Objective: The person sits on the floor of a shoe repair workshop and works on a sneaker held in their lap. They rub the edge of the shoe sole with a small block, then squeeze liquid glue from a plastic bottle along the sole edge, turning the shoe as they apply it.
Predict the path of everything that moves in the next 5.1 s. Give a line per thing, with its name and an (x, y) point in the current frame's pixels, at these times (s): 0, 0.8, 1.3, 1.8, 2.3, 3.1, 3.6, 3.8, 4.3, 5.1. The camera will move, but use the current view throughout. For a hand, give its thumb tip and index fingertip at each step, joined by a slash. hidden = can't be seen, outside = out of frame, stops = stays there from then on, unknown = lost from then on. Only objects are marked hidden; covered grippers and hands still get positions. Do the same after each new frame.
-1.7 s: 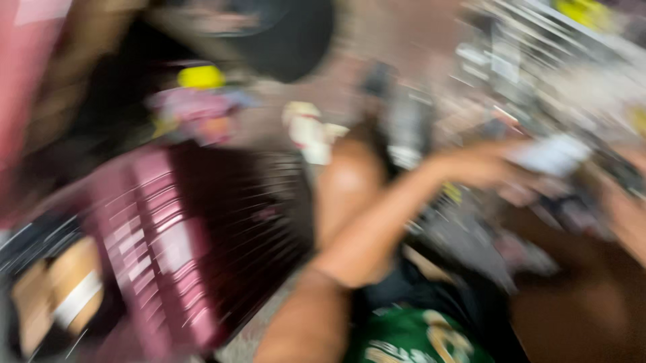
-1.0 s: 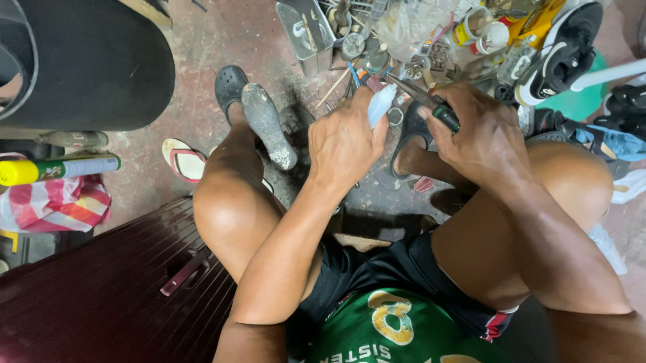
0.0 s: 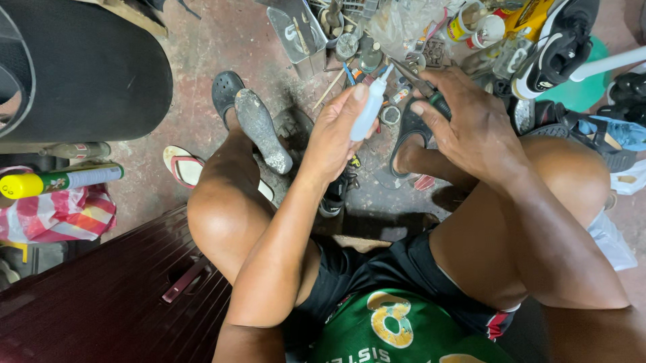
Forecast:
translucent plastic glue bottle: (367, 111) (362, 116) (357, 105) (359, 118) (358, 108) (356, 101) (354, 103) (354, 103) (364, 114) (354, 93)
green-handled needle-nose pliers: (424, 89) (422, 95) (426, 99) (428, 99) (431, 99) (429, 88) (427, 90) (428, 90) (432, 94) (438, 86)
left hand: (358, 89)/(380, 100) (347, 88)/(378, 115) (371, 101)/(366, 108) (339, 87)/(393, 114) (372, 114)/(353, 92) (367, 100)/(363, 91) (365, 99)/(362, 91) (368, 106)/(357, 94) (341, 88)/(397, 100) (368, 102)/(353, 78)
right hand: (417, 108)/(425, 74) (412, 113)/(419, 79) (414, 114)/(427, 93) (414, 114)/(430, 85) (419, 111)/(435, 85) (416, 106)/(432, 74) (414, 108)/(430, 75) (416, 109)/(431, 75) (420, 110)/(434, 79) (427, 101)/(441, 72)

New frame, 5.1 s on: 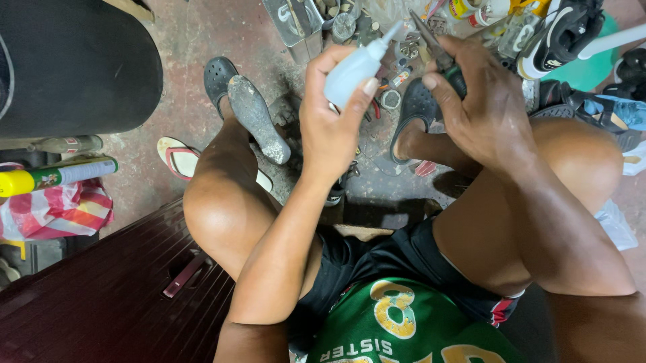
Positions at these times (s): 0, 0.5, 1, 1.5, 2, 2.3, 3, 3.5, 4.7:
translucent plastic glue bottle: (354, 73) (358, 74) (361, 82) (364, 79) (369, 84) (371, 86) (377, 91) (362, 84) (363, 83)
green-handled needle-nose pliers: (445, 63) (439, 66) (435, 71) (441, 72) (437, 69) (437, 70) (442, 74) (455, 60) (431, 80)
left hand: (370, 82)/(353, 56) (371, 84)/(365, 60) (347, 77)/(365, 64) (368, 86)/(374, 60) (376, 92)/(376, 75) (380, 93)/(377, 76) (351, 82)/(391, 83) (381, 92)/(355, 73) (374, 91)/(379, 81)
right hand: (433, 80)/(448, 47) (421, 84)/(432, 35) (419, 90)/(439, 57) (425, 87)/(446, 57) (421, 90)/(436, 48) (422, 89)/(440, 50) (424, 91)/(444, 54) (433, 79)/(449, 40) (418, 100)/(428, 48)

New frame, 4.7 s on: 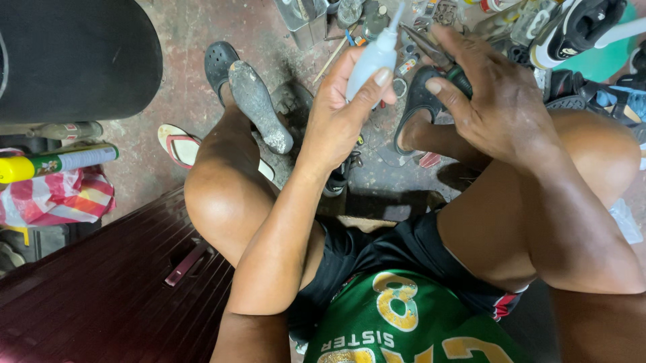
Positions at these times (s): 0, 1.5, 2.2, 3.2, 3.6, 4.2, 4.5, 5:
translucent plastic glue bottle: (372, 67) (371, 71) (373, 79) (368, 68) (375, 74) (372, 80) stops
green-handled needle-nose pliers: (445, 64) (441, 64) (439, 68) (443, 65) (435, 65) (433, 65) (433, 66) (427, 67)
left hand: (384, 74)/(390, 64) (378, 61)/(385, 64) (383, 71)/(388, 74) (379, 71)/(376, 52) (357, 66)/(384, 56) (349, 63)/(379, 74) (348, 62)/(377, 77) (342, 63)/(375, 75)
right hand: (431, 86)/(443, 29) (425, 80)/(439, 40) (425, 87)/(438, 44) (425, 81)/(442, 40) (416, 85)/(430, 40) (414, 82)/(428, 37) (414, 84)/(431, 41) (410, 86)/(420, 37)

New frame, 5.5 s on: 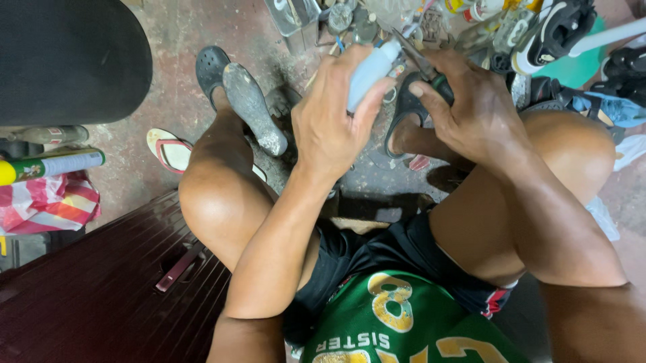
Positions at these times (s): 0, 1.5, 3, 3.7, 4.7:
green-handled needle-nose pliers: (428, 70) (427, 68) (432, 62) (434, 66) (437, 59)
left hand: (385, 85)/(359, 55) (368, 67)/(378, 53) (362, 67)/(385, 57) (328, 53)/(390, 65) (371, 67)/(382, 55)
right hand: (413, 87)/(429, 53) (415, 87)/(432, 48) (418, 81)/(433, 40) (419, 84)/(435, 45) (420, 77)/(434, 32)

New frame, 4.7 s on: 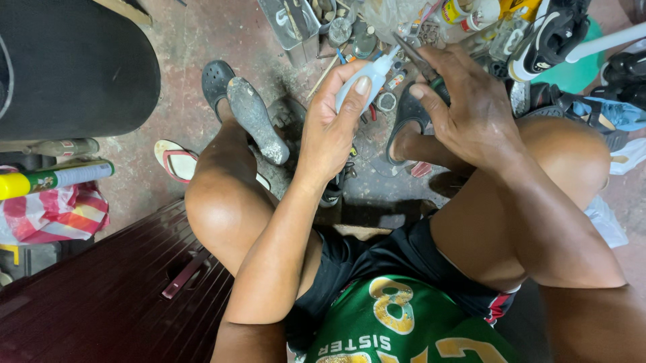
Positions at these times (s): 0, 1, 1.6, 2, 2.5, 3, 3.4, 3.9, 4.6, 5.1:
translucent plastic glue bottle: (363, 85) (361, 92) (361, 86) (361, 82) (389, 91) (391, 99) (385, 97) (339, 88) (300, 90) (279, 63)
green-handled needle-nose pliers: (428, 72) (436, 73) (437, 69) (447, 57) (478, 38) (479, 52) (453, 49) (411, 65) (380, 142) (372, 147)
left hand: (365, 81)/(376, 69) (379, 98)/(359, 70) (374, 92)/(371, 65) (381, 87)/(360, 60) (402, 102)/(398, 79) (406, 112)/(401, 84) (394, 109)/(395, 85) (342, 92)/(346, 71) (273, 85)/(306, 72) (251, 53)/(282, 47)
right hand: (413, 89)/(424, 47) (420, 91)/(435, 56) (422, 89)/(439, 57) (434, 75)/(428, 60) (447, 62)/(460, 34) (456, 71)/(459, 53) (442, 82)/(443, 60) (412, 79)/(399, 88) (335, 130)/(338, 137) (333, 118)/(337, 115)

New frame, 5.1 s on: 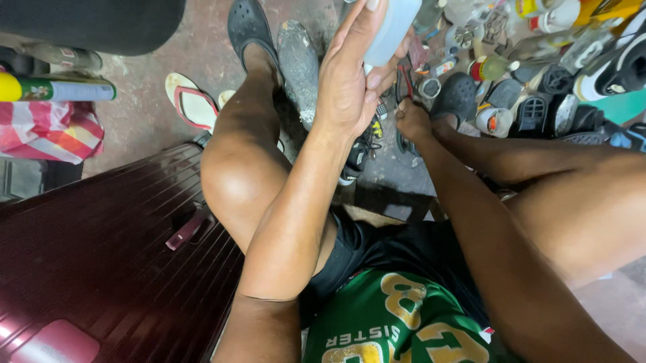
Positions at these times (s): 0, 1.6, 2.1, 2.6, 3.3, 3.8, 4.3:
translucent plastic glue bottle: (392, 28) hidden hidden hidden hidden hidden (639, 176)
green-handled needle-nose pliers: (406, 136) (398, 125) (398, 125) (398, 125) (398, 125) hidden hidden
black sneaker with white swoosh: (355, 156) (355, 156) (355, 156) (355, 156) (375, 152) (436, 126) (405, 134)
left hand: (366, 7)/(400, 8) (415, 60)/(433, 53) unknown

